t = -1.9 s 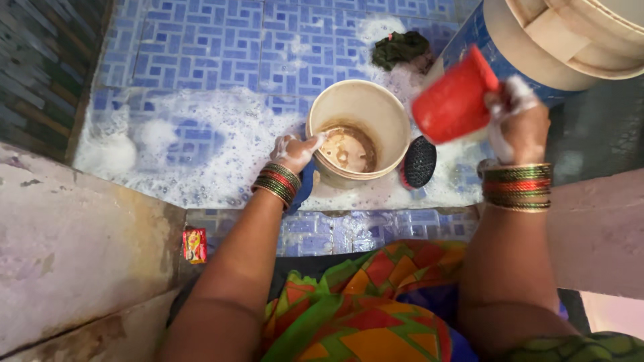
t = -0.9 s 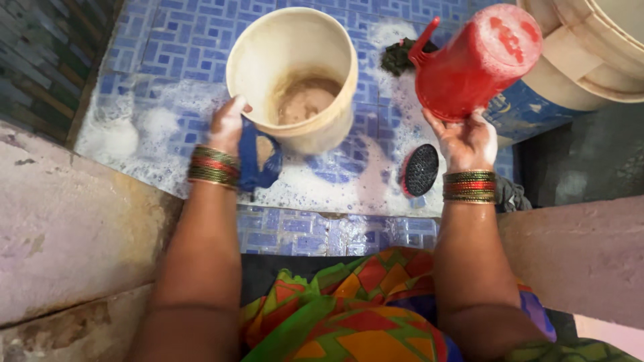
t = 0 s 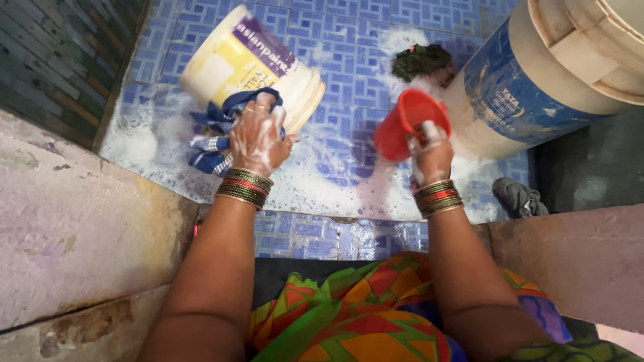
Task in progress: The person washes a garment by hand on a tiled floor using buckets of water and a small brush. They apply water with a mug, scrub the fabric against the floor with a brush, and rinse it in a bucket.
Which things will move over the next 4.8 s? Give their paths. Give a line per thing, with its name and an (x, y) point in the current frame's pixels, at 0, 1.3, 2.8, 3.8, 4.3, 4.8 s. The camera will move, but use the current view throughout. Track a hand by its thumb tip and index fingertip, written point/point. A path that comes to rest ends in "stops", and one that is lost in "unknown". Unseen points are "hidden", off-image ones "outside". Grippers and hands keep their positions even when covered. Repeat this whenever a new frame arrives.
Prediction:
small cream plastic paint bucket: (252, 68) (410, 47) hidden hidden (371, 51) (358, 122)
red plastic mug: (409, 125) (428, 143) stops
blue cloth with tan patches: (226, 126) (311, 152) (299, 142) (296, 147) (287, 146) (281, 130)
left hand: (295, 138)/(279, 119) (325, 114)/(319, 116) (299, 108)/(295, 110) (287, 108)/(284, 109) (271, 101)/(265, 109) (244, 93)/(240, 107)
right hand: (410, 136)/(417, 131) (473, 86)/(475, 73) (602, 7)/(615, 5) unknown

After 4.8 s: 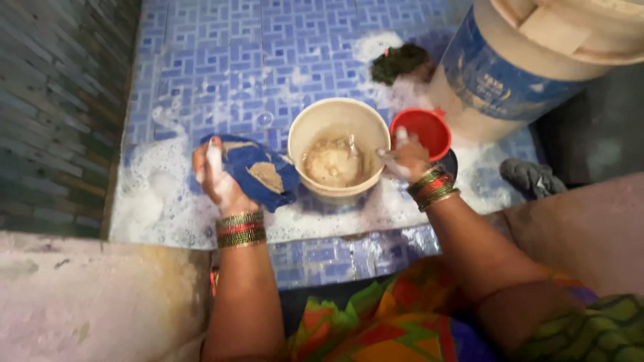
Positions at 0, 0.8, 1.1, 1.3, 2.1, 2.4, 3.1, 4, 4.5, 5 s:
blue cloth with tan patches: (257, 171) (267, 201) (275, 209) (265, 191) (247, 183) (237, 169) (265, 190) (254, 180) (263, 173) hidden
left hand: (211, 144)/(211, 158) (215, 154)/(234, 157) (233, 142)/(228, 146) (199, 158)/(232, 144) (242, 151)/(231, 154) (250, 161)/(234, 156) (177, 159)/(220, 130) (229, 162)/(234, 168) (207, 160)/(213, 162) (256, 155)/(266, 161)
right hand: (376, 148)/(392, 136) (298, 160)/(298, 145) (272, 197)/(257, 181) (263, 210)/(253, 195) (241, 210)/(245, 194) (261, 194)/(273, 188) (271, 207)/(268, 199) (275, 195)/(277, 183) (260, 198)/(268, 166) (244, 201)/(250, 186)

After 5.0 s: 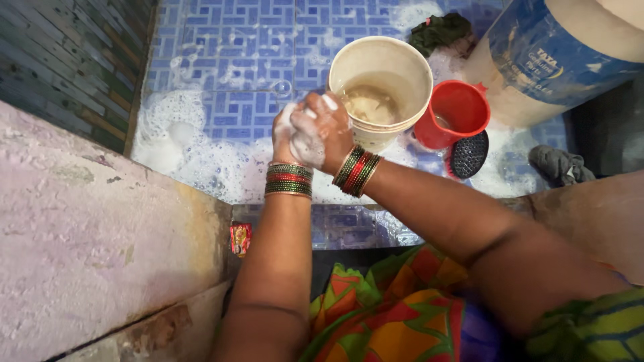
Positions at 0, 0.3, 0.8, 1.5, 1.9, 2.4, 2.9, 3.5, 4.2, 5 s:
blue cloth with tan patches: hidden hidden hidden (289, 83) (290, 87) (292, 93) (285, 93) (284, 98) (276, 86) (284, 89)
left hand: (303, 91)/(314, 96) (309, 114)/(316, 107) (296, 96)/(309, 111) (260, 84)/(256, 80) (283, 86)/(279, 75) (283, 77)/(272, 79) (275, 94)/(266, 91) (259, 85)/(268, 84) (255, 77)/(260, 75) (266, 56)/(272, 55)
right hand: (286, 137)/(295, 121) (288, 152)/(288, 137) (302, 115)/(297, 98) (374, 55)/(366, 57) (285, 65)/(275, 76) (369, 43)/(361, 49) (303, 21)/(296, 32) (302, 38)/(293, 53) (311, 35)/(304, 51) (294, 69)/(273, 83)

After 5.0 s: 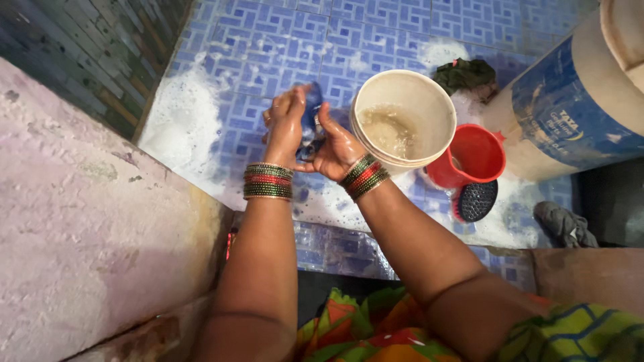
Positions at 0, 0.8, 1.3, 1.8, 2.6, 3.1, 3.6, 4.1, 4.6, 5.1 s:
small cream plastic paint bucket: (401, 121) (401, 121) (401, 121) (401, 121) (401, 121) (404, 133) (354, 120) (303, 96) (287, 90) (287, 90)
blue cloth with tan patches: (311, 123) (306, 157) (304, 153) (304, 146) (389, 117) stops
left hand: (300, 91)/(305, 87) (322, 122)/(318, 114) (304, 119)/(300, 117) (293, 124)/(283, 118) (312, 97)/(312, 96) (364, 134)/(343, 124) (328, 127)/(305, 117) (339, 139)/(309, 119) (372, 160)/(362, 146) (365, 157)/(363, 150)
right hand: (325, 109)/(301, 116) (305, 175)/(300, 170) (296, 160)/(308, 151) (306, 155)/(310, 137) (373, 135)/(402, 90) (422, 146)/(461, 128) (360, 150)/(372, 142) (339, 172)/(343, 146) (454, 206)/(453, 176) (439, 184)/(439, 188)

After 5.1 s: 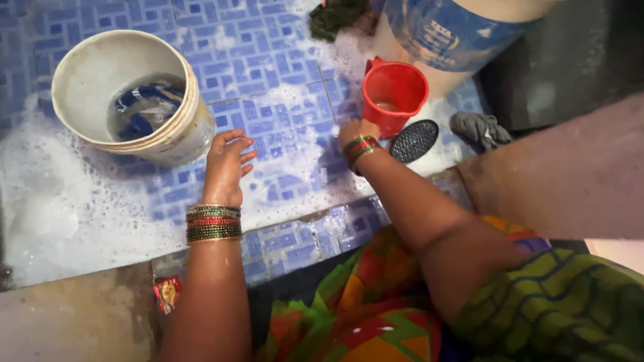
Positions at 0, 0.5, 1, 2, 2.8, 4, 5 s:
beige cloth with dark stripes: (362, 28) (366, 13) (316, 69) (276, 139) (295, 129) (302, 141) (310, 110)
dark green cloth: (336, 18) (336, 18) (313, 17) (316, 34) stops
left hand: (245, 141)/(243, 133) (231, 139)/(233, 135) (236, 136)/(242, 132) (275, 141)/(272, 132) (213, 111)/(217, 98) (296, 156)/(285, 136) (152, 118)/(157, 108)
right hand: (347, 130)/(349, 133) (341, 6)/(349, 7) (312, 44)/(314, 47) (302, 161)/(302, 144) (347, 85)/(351, 75) (315, 107)/(312, 107) (433, 7)/outside

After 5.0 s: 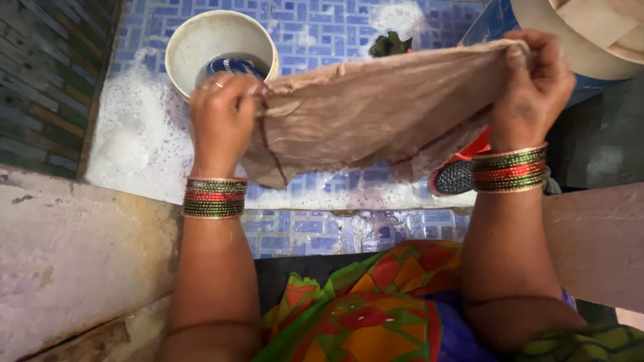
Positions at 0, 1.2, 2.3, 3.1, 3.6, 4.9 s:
black and red scrub brush: (453, 178) (453, 178) (453, 178) (479, 174) (393, 167) (401, 76)
beige cloth with dark stripes: (377, 113) (335, 109) (334, 106) (338, 134) (338, 134) (383, 115)
left hand: (250, 89)/(255, 82) (311, 104)/(304, 96) (287, 145)/(293, 151) (285, 201)/(280, 159) (296, 200)/(274, 152) (291, 187)/(273, 145)
right hand: (511, 48)/(511, 38) (373, 107)/(375, 100) (377, 143)/(389, 139) (439, 175)/(477, 150) (390, 178)/(399, 165) (390, 95)/(403, 74)

